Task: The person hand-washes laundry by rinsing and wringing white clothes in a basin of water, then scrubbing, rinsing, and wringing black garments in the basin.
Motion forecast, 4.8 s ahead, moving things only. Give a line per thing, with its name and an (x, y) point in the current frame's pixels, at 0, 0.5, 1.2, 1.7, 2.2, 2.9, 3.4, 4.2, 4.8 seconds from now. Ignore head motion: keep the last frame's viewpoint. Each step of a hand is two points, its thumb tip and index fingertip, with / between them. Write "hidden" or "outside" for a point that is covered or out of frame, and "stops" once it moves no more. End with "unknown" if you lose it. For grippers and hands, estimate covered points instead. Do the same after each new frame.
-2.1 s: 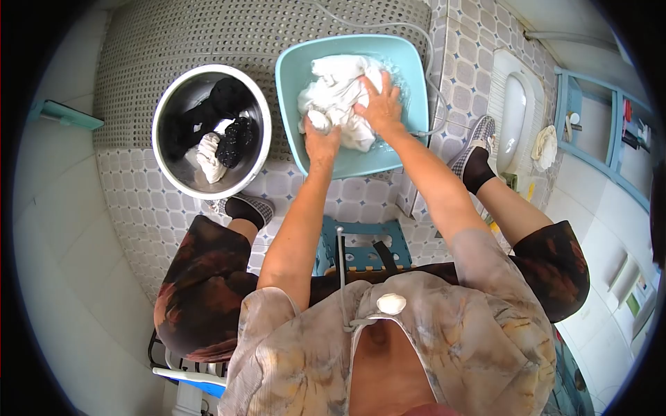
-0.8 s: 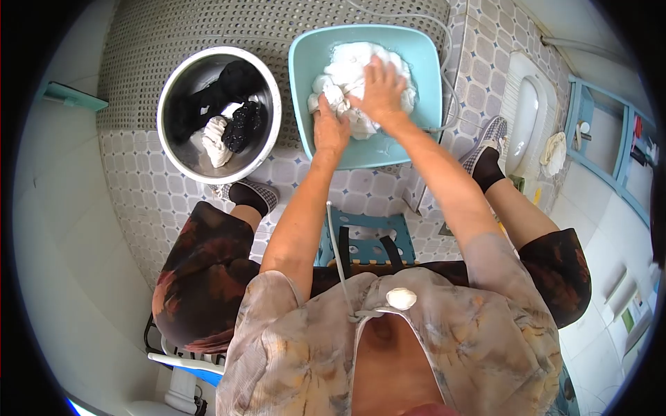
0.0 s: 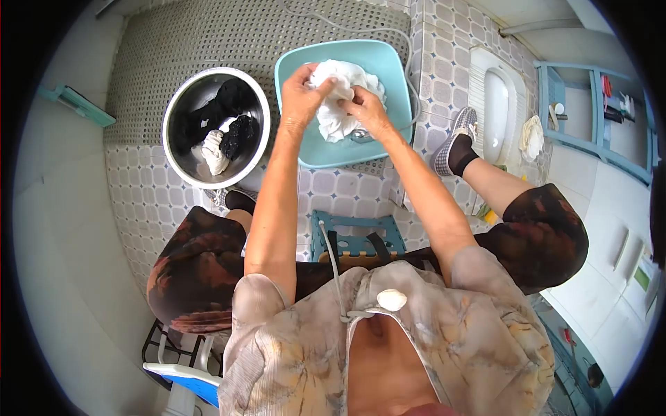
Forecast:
larger white garment: (343, 96) (353, 107) (355, 110) (360, 120) (349, 125) (346, 127) (430, 122) (361, 100) (351, 101)
left hand: (335, 79)/(328, 70) (324, 71)/(312, 68) (350, 86)/(343, 66) (349, 133)/(341, 132) (327, 105)/(323, 109) (309, 127)/(297, 129) (364, 34)/(374, 37) (332, 69)/(324, 74) (323, 90)/(316, 82)
right hand: (341, 104)/(340, 97) (399, 86)/(396, 78) (368, 123)/(363, 118) (391, 97)/(395, 105) (356, 148)/(364, 117) (364, 117)/(355, 104) (568, 60)/(548, 49) (405, 59)/(402, 65) (338, 94)/(338, 78)

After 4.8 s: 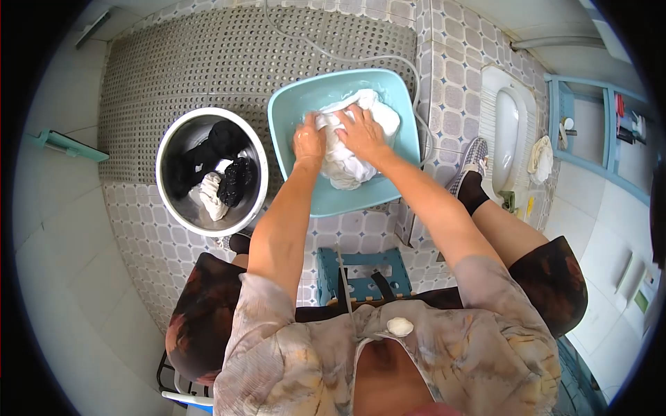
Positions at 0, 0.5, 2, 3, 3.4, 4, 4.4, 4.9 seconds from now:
larger white garment: (354, 139) (349, 142) (332, 193) (326, 179) (328, 178) (346, 172) (355, 207) (338, 201)
left hand: (324, 126)/(315, 116) (329, 123)/(318, 122) (399, 163)/(385, 143) (339, 169)/(357, 165) (337, 181)/(346, 168) (400, 228)/(388, 204) (312, 159)/(337, 152) (319, 159)/(331, 163)
right hand: (340, 133)/(339, 114) (345, 127)/(343, 116) (411, 134)/(396, 125) (336, 174)/(343, 178) (333, 180)/(339, 183) (374, 160)/(359, 144) (369, 208)/(347, 194) (302, 213)/(315, 206)

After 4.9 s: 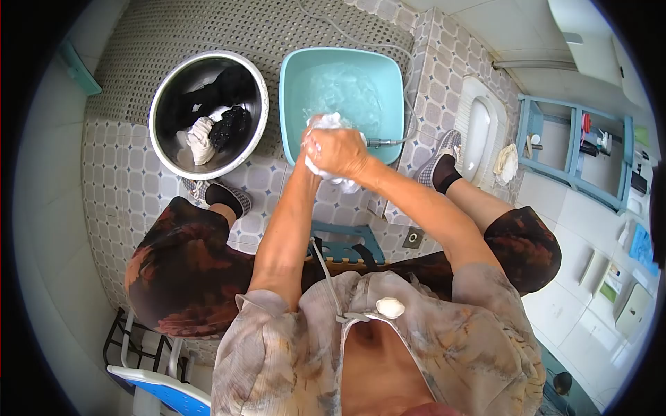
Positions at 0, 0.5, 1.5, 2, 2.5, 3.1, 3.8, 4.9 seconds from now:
larger white garment: (334, 149) (332, 108) (320, 132) (337, 123) (336, 113) (359, 78) (333, 105) (365, 131)
left hand: (319, 115)/(329, 119) (308, 104)/(300, 107) (305, 105)/(322, 105) (324, 106)/(337, 103) (320, 120)/(294, 117) (329, 124)/(336, 131) (309, 122)/(318, 130) (344, 137)/(377, 124)
right hand: (305, 145)/(316, 144) (352, 87)/(367, 70) (335, 159)/(319, 154) (333, 88)/(335, 91) (352, 99)/(362, 81) (379, 80)/(393, 54) (327, 139)/(318, 128) (383, 108)/(349, 100)

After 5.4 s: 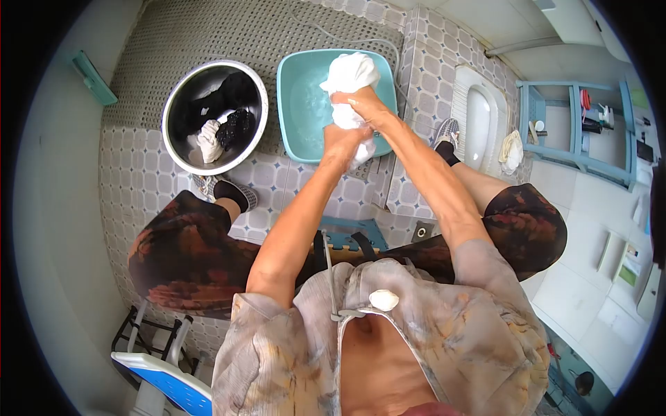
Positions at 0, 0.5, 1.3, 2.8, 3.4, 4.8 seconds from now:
larger white garment: (352, 102) (368, 118) (396, 135) (392, 163) (387, 173) (376, 119)
left hand: (371, 128)/(363, 124) (380, 118)/(338, 100) (364, 97)/(391, 92) (405, 111)/(419, 123) (392, 119)/(385, 127) (353, 93)/(373, 100)
right hand: (334, 95)/(334, 88) (350, 106)/(351, 101) (387, 125)/(378, 122) (363, 81)/(369, 97) (336, 105)/(351, 111) (403, 119)/(418, 110)

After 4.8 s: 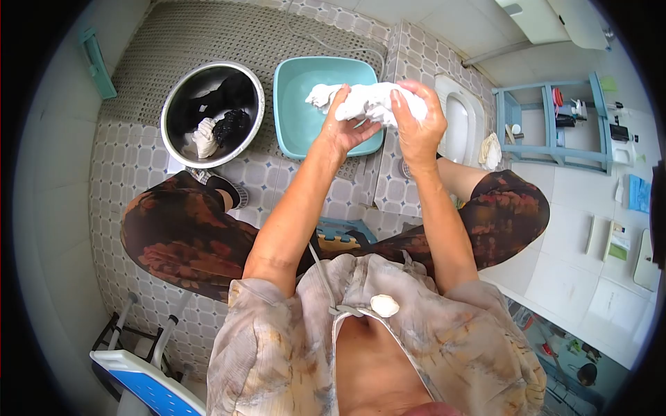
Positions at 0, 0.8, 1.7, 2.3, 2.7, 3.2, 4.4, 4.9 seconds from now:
larger white garment: (368, 103) (327, 60) (331, 62) (423, 99) (426, 147) (365, 82) (411, 132) (404, 138)
left hand: (348, 85)/(363, 93) (309, 74)/(318, 62) (334, 49)/(329, 38) (418, 108)/(432, 92) (395, 132)/(409, 121) (382, 101)/(382, 90) (422, 87)/(441, 103) (404, 89)/(428, 104)
right hand: (393, 95)/(405, 88) (341, 69)/(344, 52) (403, 62)/(402, 60) (371, 72)/(352, 69) (339, 93)/(335, 102) (371, 73)/(347, 86) (445, 51)/(395, 25) (435, 44)/(402, 47)

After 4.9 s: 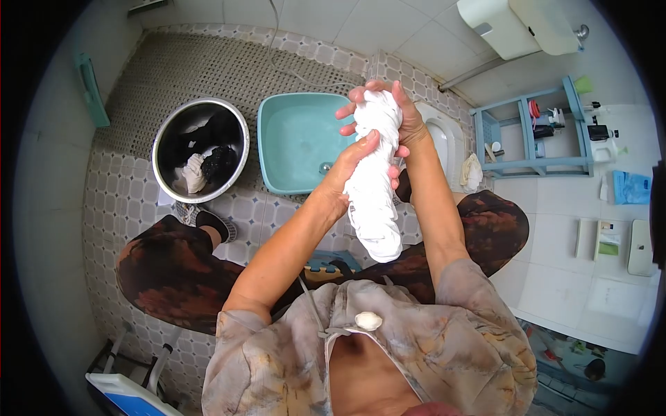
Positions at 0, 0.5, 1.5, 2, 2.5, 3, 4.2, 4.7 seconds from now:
larger white garment: (376, 174) (367, 181) (305, 146) (268, 130) (210, 127) (230, 128) stops
smaller off-white garment: (194, 173) (194, 173) (194, 173) (192, 176) (202, 174) (213, 115) (304, 156) (299, 156)
left hand: (373, 129)/(398, 139) (377, 150)/(376, 146) (305, 128)/(293, 130) (201, 146)/(195, 145) (206, 166)/(198, 177) (218, 105)/(209, 105) (291, 157)/(283, 164) (287, 150)/(280, 156)
right hand: (401, 81)/(370, 87) (334, 99)/(342, 115) (307, 143)/(314, 127) (276, 139)/(275, 119) (222, 147)/(220, 132) (271, 159)/(263, 165) (322, 147)/(328, 145) (316, 146)/(322, 133)

